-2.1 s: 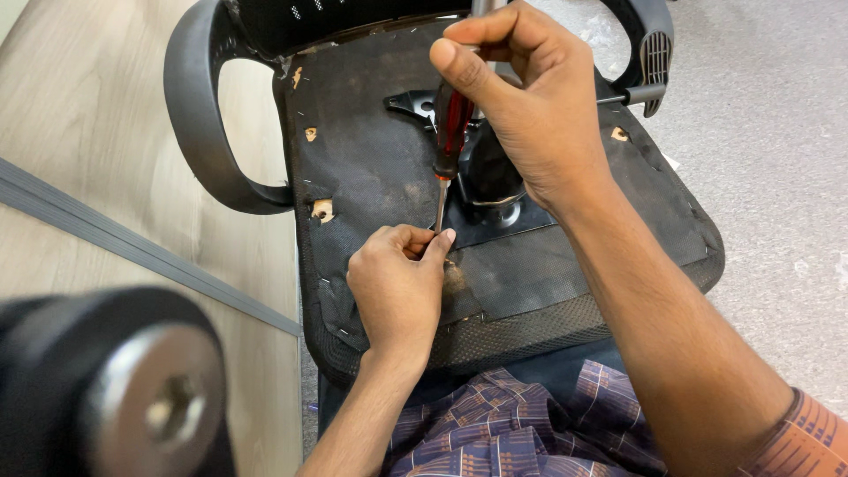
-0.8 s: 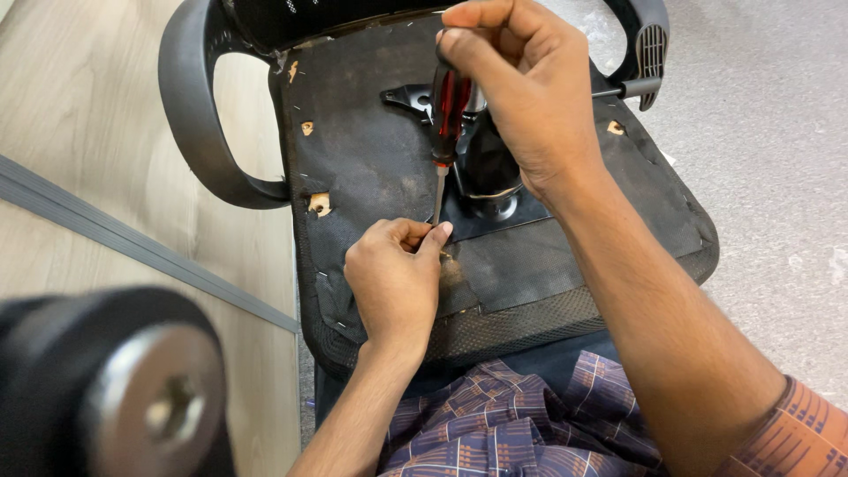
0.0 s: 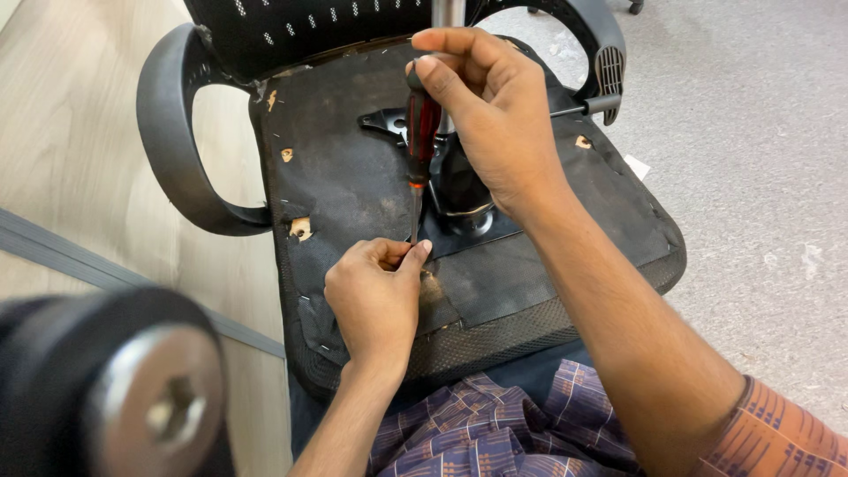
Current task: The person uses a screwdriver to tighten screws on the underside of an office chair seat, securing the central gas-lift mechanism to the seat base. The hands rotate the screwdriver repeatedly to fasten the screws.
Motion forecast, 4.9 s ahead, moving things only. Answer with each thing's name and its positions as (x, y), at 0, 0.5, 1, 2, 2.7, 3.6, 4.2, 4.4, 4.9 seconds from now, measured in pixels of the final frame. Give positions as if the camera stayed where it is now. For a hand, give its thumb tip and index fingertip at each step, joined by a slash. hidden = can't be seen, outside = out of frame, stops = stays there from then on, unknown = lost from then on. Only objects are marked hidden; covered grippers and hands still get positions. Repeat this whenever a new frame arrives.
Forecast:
right hand: (423, 62)/(417, 42) (413, 73)/(411, 56) (405, 75)/(399, 64) (404, 93)/(408, 69) (426, 81)/(423, 47) (408, 82)/(415, 64) (420, 71)/(416, 59) (411, 69)/(416, 58) (394, 81)/(404, 62)

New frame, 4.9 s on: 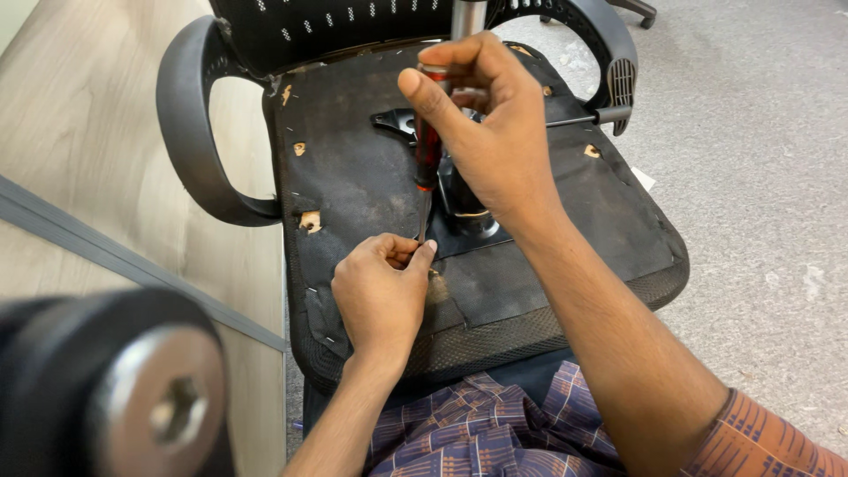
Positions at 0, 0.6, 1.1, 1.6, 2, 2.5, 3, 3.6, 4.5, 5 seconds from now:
left hand: (428, 241)/(415, 251) (429, 241)/(416, 252) (429, 242)/(416, 252) (430, 244)/(417, 255) (431, 243)/(418, 255) (432, 243)/(419, 253) (426, 247)/(416, 228) stops
right hand: (410, 82)/(421, 64) (416, 83)/(421, 69) (417, 75)/(419, 58) (442, 66)/(440, 49) (434, 74)/(435, 63) (448, 68)/(449, 44) (442, 80)/(447, 44) (447, 78)/(443, 65) (444, 70)/(439, 63) (438, 62)/(437, 57)

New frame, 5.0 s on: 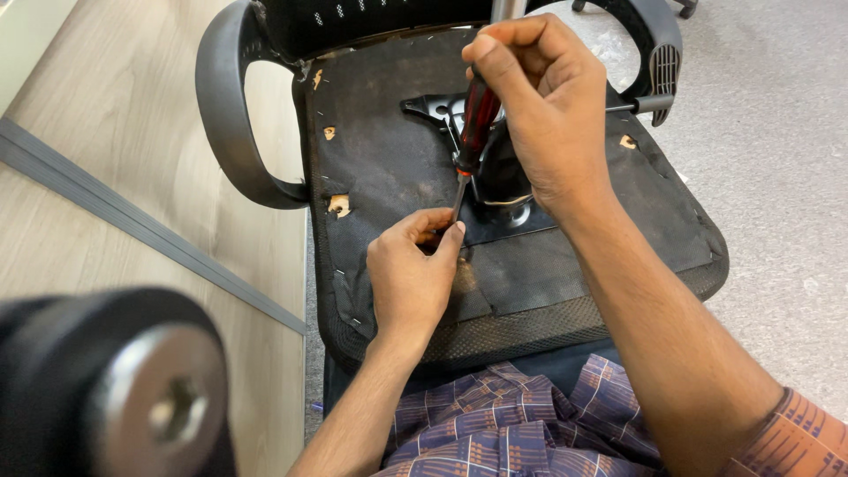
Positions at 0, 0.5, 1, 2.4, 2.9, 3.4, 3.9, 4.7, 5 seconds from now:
right hand: (480, 41)/(479, 37) (486, 40)/(484, 42) (486, 33)/(489, 44) (467, 53)/(478, 47) (476, 60)/(481, 58) (467, 61)/(477, 50) (469, 60)/(477, 46) (471, 65)/(484, 49) (485, 47)/(496, 30)

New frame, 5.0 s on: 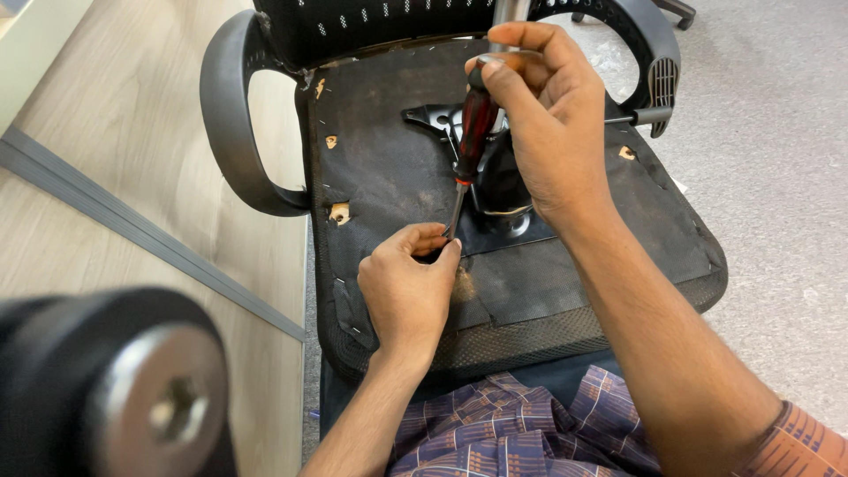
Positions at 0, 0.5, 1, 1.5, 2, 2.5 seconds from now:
right hand: (484, 61)/(495, 45) (503, 68)/(493, 69) (481, 60)/(484, 58) (479, 62)/(481, 67) (463, 69)/(471, 61) (470, 67)/(484, 65)

